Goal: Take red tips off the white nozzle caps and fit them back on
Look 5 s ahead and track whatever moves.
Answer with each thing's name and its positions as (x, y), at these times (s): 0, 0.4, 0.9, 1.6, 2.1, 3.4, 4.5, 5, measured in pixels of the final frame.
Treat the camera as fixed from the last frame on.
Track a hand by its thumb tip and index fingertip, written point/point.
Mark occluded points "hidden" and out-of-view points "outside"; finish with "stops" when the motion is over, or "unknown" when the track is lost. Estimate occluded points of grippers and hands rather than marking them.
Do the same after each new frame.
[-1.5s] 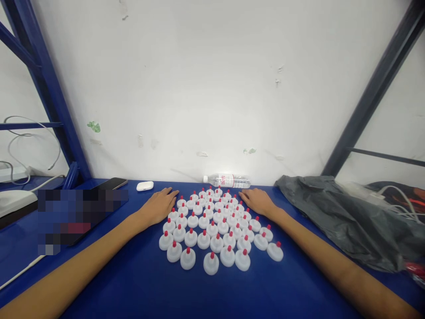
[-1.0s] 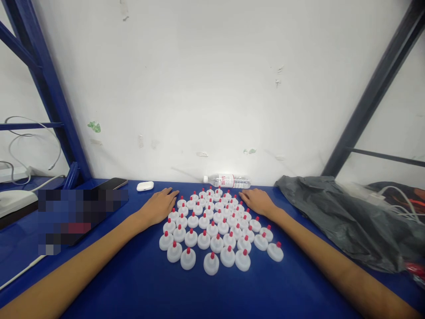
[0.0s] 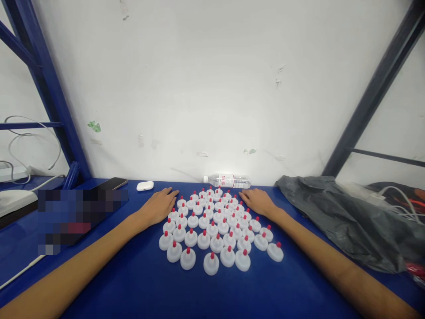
white nozzle cap: (173, 215) (173, 215) (173, 215) (173, 215) (174, 212) (233, 185) hidden hidden
small red tip: (173, 209) (173, 209) (173, 209) (173, 209) (176, 205) hidden (164, 212) (164, 212)
left hand: (175, 197)/(178, 191) (174, 197)/(178, 191) (174, 197)/(178, 191) (172, 193)/(177, 191) (178, 200)/(164, 215) (166, 175)/(159, 193) (170, 195)/(160, 206) (173, 190)/(162, 202)
right hand: (241, 193)/(245, 200) (241, 193)/(245, 200) (241, 193)/(245, 200) (241, 193)/(245, 200) (241, 193)/(247, 199) (230, 188)/(228, 179) (236, 193)/(233, 198) (234, 196)/(234, 198)

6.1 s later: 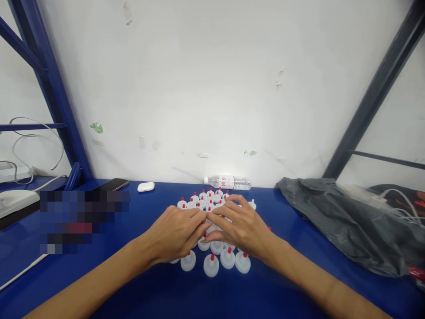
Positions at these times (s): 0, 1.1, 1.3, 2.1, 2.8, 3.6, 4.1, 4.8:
white nozzle cap: (214, 227) (251, 205) (252, 206) (252, 206) (252, 206) (252, 206) hidden hidden
white nozzle cap: (240, 210) (240, 210) (240, 210) (240, 210) (238, 200) (243, 187) (241, 206) hidden
small red tip: hidden hidden hidden (240, 204) hidden hidden (161, 201) (155, 211)
left hand: (204, 224)/(198, 236) (155, 206)/(160, 207) (156, 213)/(159, 213) (166, 199)/(162, 204) (186, 197)/(186, 200) (179, 189)/(169, 208) (158, 202)/(161, 205) (149, 214)/(154, 213)
right hand: (205, 231)/(208, 219) (241, 196)/(243, 198) (243, 194)/(243, 196) (245, 190)/(243, 192) (231, 198)/(227, 195) (239, 188)/(238, 184) (239, 201)/(242, 203) (233, 204)/(229, 210)

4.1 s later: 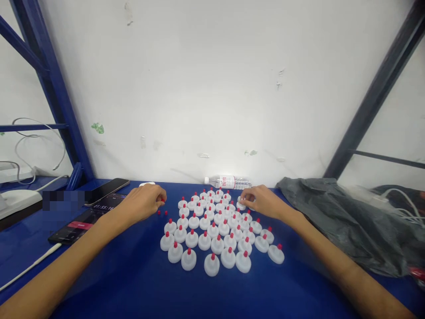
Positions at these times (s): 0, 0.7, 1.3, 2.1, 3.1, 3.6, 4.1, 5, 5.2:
white nozzle cap: (231, 208) (233, 208) (233, 196) (229, 201) (232, 207) hidden hidden hidden hidden
white nozzle cap: (226, 214) (226, 214) (226, 214) (226, 214) (226, 214) (226, 214) (229, 206) (230, 206) (231, 200)
small red tip: (161, 201) (156, 211) hidden hidden (158, 213) stops
left hand: (159, 202)/(162, 205) (150, 214)/(155, 213) (169, 191)/(167, 195) (183, 192)/(170, 212) (149, 206)/(152, 206) (145, 209)/(149, 208) (148, 213)/(154, 212) (149, 215)/(157, 214) (147, 214)/(158, 211)
right hand: (240, 201)/(243, 203) (233, 203)/(229, 210) (230, 202)/(224, 191) (229, 205)/(218, 195) (232, 201)/(230, 211) (233, 199)/(230, 213) (230, 201)/(224, 206) (227, 205)/(223, 205) (230, 202)/(223, 197)

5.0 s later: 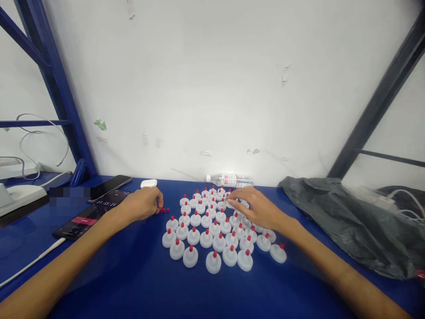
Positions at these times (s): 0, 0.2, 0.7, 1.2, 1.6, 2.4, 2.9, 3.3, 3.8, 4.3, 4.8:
white nozzle cap: (232, 204) (234, 198) (227, 198) (216, 217) (233, 192) (254, 195) hidden hidden hidden (252, 198) (252, 198)
white nozzle cap: hidden hidden hidden hidden hidden (238, 214) (238, 214) (239, 213) (235, 192) (221, 224) (220, 213)
left hand: (151, 211)/(159, 211) (149, 210)/(160, 208) (179, 184)/(176, 191) (208, 218)/(203, 230) (192, 190)/(179, 208) (162, 194)/(167, 193) (164, 197)/(164, 200) (162, 202)/(162, 207) (172, 186)/(170, 192) (217, 228)/(207, 227) (204, 207)/(190, 226)
right hand: (230, 203)/(225, 203) (232, 200)/(225, 196) (227, 208)/(221, 193) (215, 227)/(209, 206) (236, 196)/(221, 187) (255, 192)/(254, 194) (239, 196)/(237, 201) (236, 210)/(238, 213) (237, 194)/(236, 194) (214, 235)/(219, 223) (223, 210)/(213, 202)

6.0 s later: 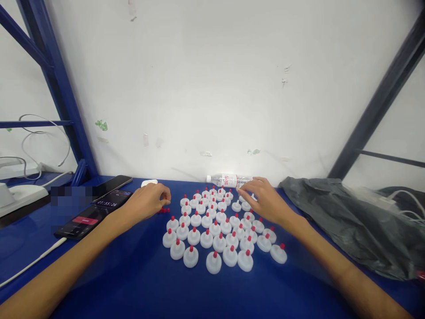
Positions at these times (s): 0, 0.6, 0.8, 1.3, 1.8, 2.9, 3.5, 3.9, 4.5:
white nozzle cap: (173, 225) (173, 225) (173, 224) (190, 202) (215, 225) (246, 187) (264, 204) (264, 215) (264, 215)
white nozzle cap: (185, 220) (185, 220) (185, 220) (185, 220) (185, 220) (185, 220) (185, 220) (185, 220) (201, 206)
small red tip: (173, 218) (173, 218) (178, 218) (192, 220) (207, 221) hidden hidden hidden hidden
small red tip: (185, 214) (185, 214) (185, 214) (185, 214) (185, 214) (185, 214) (185, 214) (185, 214) (199, 197)
left hand: (168, 201)/(167, 205) (173, 205)/(168, 213) (183, 213)/(165, 217) (188, 195)/(178, 203) (211, 224)/(204, 228) (187, 193)/(174, 212) (164, 216)/(159, 218) (179, 208)/(171, 213) (196, 201)/(195, 206)
right hand: (239, 192)/(239, 196) (235, 199)/(235, 204) (235, 200)/(234, 204) (230, 205)/(224, 198) (211, 233)/(208, 220) (242, 190)/(239, 185) (257, 201)/(263, 202) (256, 203)/(261, 205) (223, 212)/(220, 196)

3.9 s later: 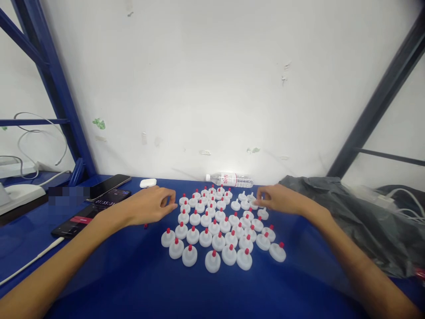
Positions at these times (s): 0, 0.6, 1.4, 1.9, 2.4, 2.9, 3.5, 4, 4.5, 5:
white nozzle cap: (183, 218) (200, 205) (251, 186) (256, 202) (255, 208) hidden hidden (254, 211) stops
white nozzle cap: (195, 218) (195, 218) (195, 218) (195, 218) (195, 218) (197, 214) (216, 223) (256, 183) (273, 209) hidden
small red tip: (184, 211) (197, 196) hidden hidden hidden hidden hidden hidden hidden hidden
left hand: (178, 207)/(169, 212) (195, 200)/(194, 205) (186, 198)/(174, 209) (175, 214)/(167, 220) (186, 206)/(182, 213) (198, 209)/(198, 213) (203, 223)/(203, 228) (183, 189)/(174, 203) (181, 216)/(177, 220) (166, 216)/(171, 219)
right hand: (255, 202)/(261, 204) (222, 211)/(219, 195) (249, 188)/(247, 183) (254, 206)/(255, 205) (253, 208)/(254, 210) (235, 198)/(231, 193) (208, 235)/(207, 222) (250, 185)/(249, 183) (273, 206)/(274, 207) (241, 195)/(239, 198)

